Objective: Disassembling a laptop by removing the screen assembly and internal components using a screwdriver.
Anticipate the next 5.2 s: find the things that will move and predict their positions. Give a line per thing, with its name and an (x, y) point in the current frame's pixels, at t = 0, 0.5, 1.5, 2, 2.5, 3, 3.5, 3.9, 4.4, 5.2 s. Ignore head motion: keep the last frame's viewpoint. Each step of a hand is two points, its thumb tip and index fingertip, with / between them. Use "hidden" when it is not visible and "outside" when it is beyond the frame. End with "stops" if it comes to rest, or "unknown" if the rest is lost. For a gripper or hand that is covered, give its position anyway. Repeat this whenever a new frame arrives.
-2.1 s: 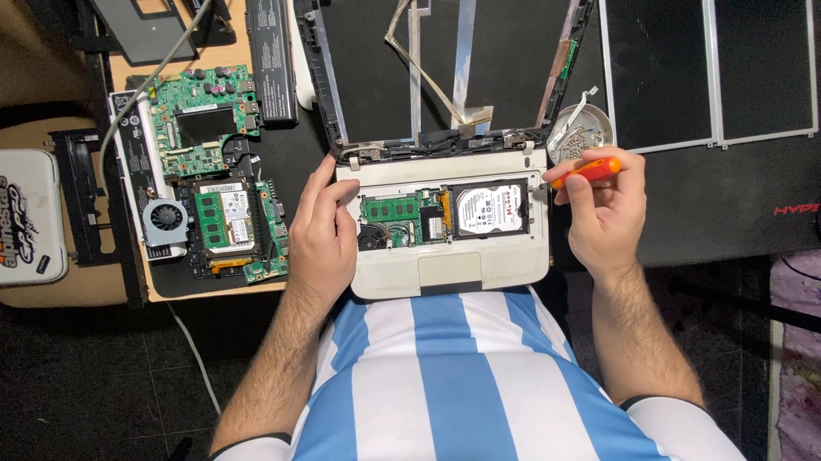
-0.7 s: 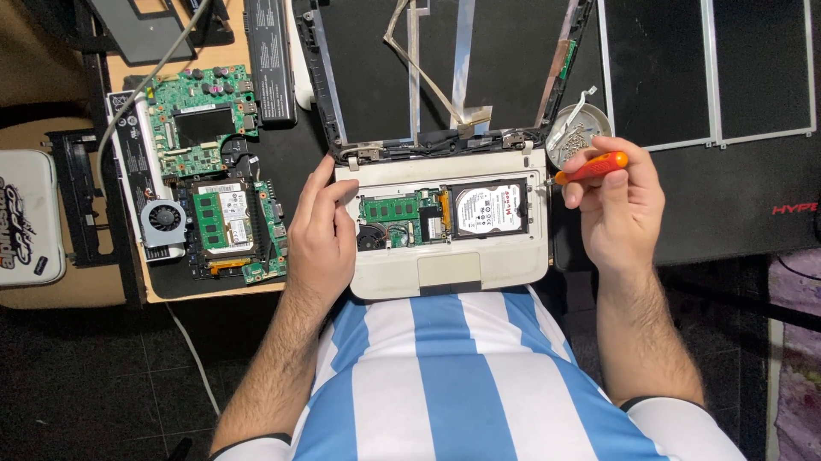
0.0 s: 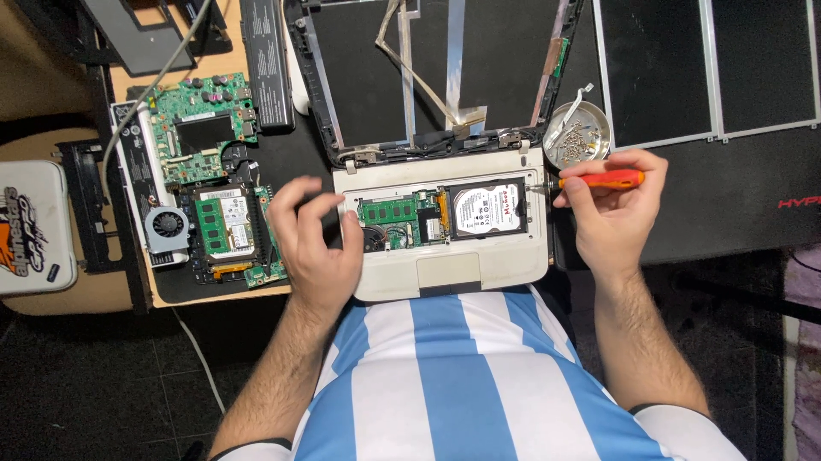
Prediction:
orange-handled screwdriver: (593, 182) (594, 184) (596, 185) (639, 168) (646, 166) (500, 200) (486, 191) (484, 194) (560, 182) (544, 210)
left hand: (345, 212)/(342, 202) (528, 203)/(507, 212) (525, 199)/(511, 213) (487, 256)/(477, 252) (374, 224)/(359, 238) (379, 225)/(365, 239) stops
right hand: (570, 174)/(616, 158) (577, 174)/(617, 166) (580, 174)/(621, 169) (611, 160)/(651, 149) (632, 160)/(647, 152) (468, 204)/(486, 196) (464, 198)/(490, 173) (462, 199)/(486, 187) (542, 187)/(542, 176) (528, 211)/(542, 212)

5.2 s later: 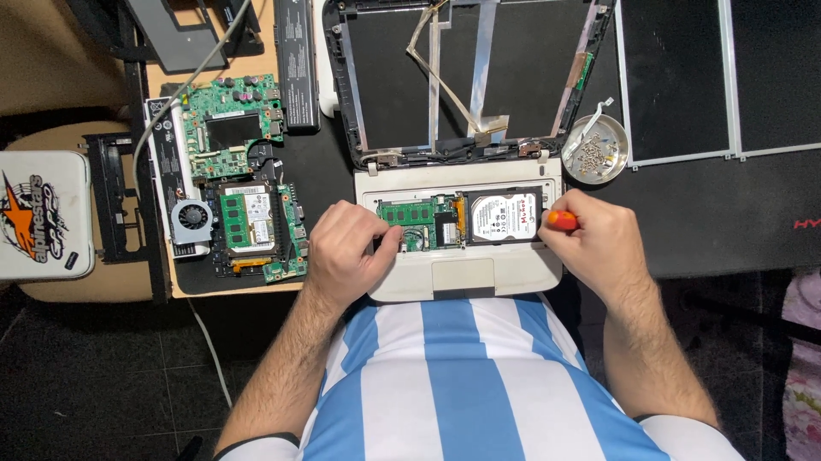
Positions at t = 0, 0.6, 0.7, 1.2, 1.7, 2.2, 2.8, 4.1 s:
orange-handled screwdriver: (559, 220) (572, 217) (570, 215) (634, 219) (683, 229) (686, 221) (610, 229) (501, 213)
hard drive in black caddy with orange connector: (503, 216) (503, 216) (506, 219) (563, 227) (619, 233) (615, 231) (599, 233) (599, 233)
left hand: (402, 223)/(387, 241) (401, 224)/(386, 241) (401, 223)/(387, 241) (398, 223)/(382, 240) (397, 222)/(384, 240) (398, 223)/(384, 241) (397, 224)/(383, 240) (456, 280)/(442, 247)
right hand: (543, 220)/(557, 222) (550, 211)/(560, 221) (543, 210)/(560, 215) (591, 216)/(616, 202) (644, 225)/(665, 205) (637, 222)/(662, 212) (608, 230)/(584, 219) (479, 221)/(498, 203)

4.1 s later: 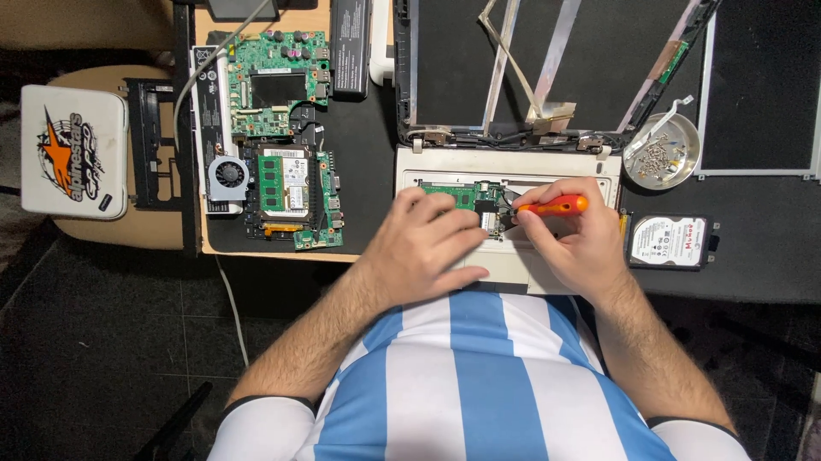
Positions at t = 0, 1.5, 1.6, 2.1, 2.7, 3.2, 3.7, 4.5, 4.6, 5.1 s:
orange-handled screwdriver: (548, 207) (535, 207) (537, 211) (541, 210) (562, 232) (545, 231) (524, 233) (528, 238) (530, 238) (543, 234)
right hand: (522, 213)/(546, 197) (558, 209)/(532, 195) (558, 217)/(540, 184) (546, 215)/(544, 199) (538, 228)/(576, 233) (519, 208)/(511, 202) (515, 215)/(519, 215) (507, 215)/(523, 222) (504, 215)/(519, 221) (511, 210)/(516, 209)

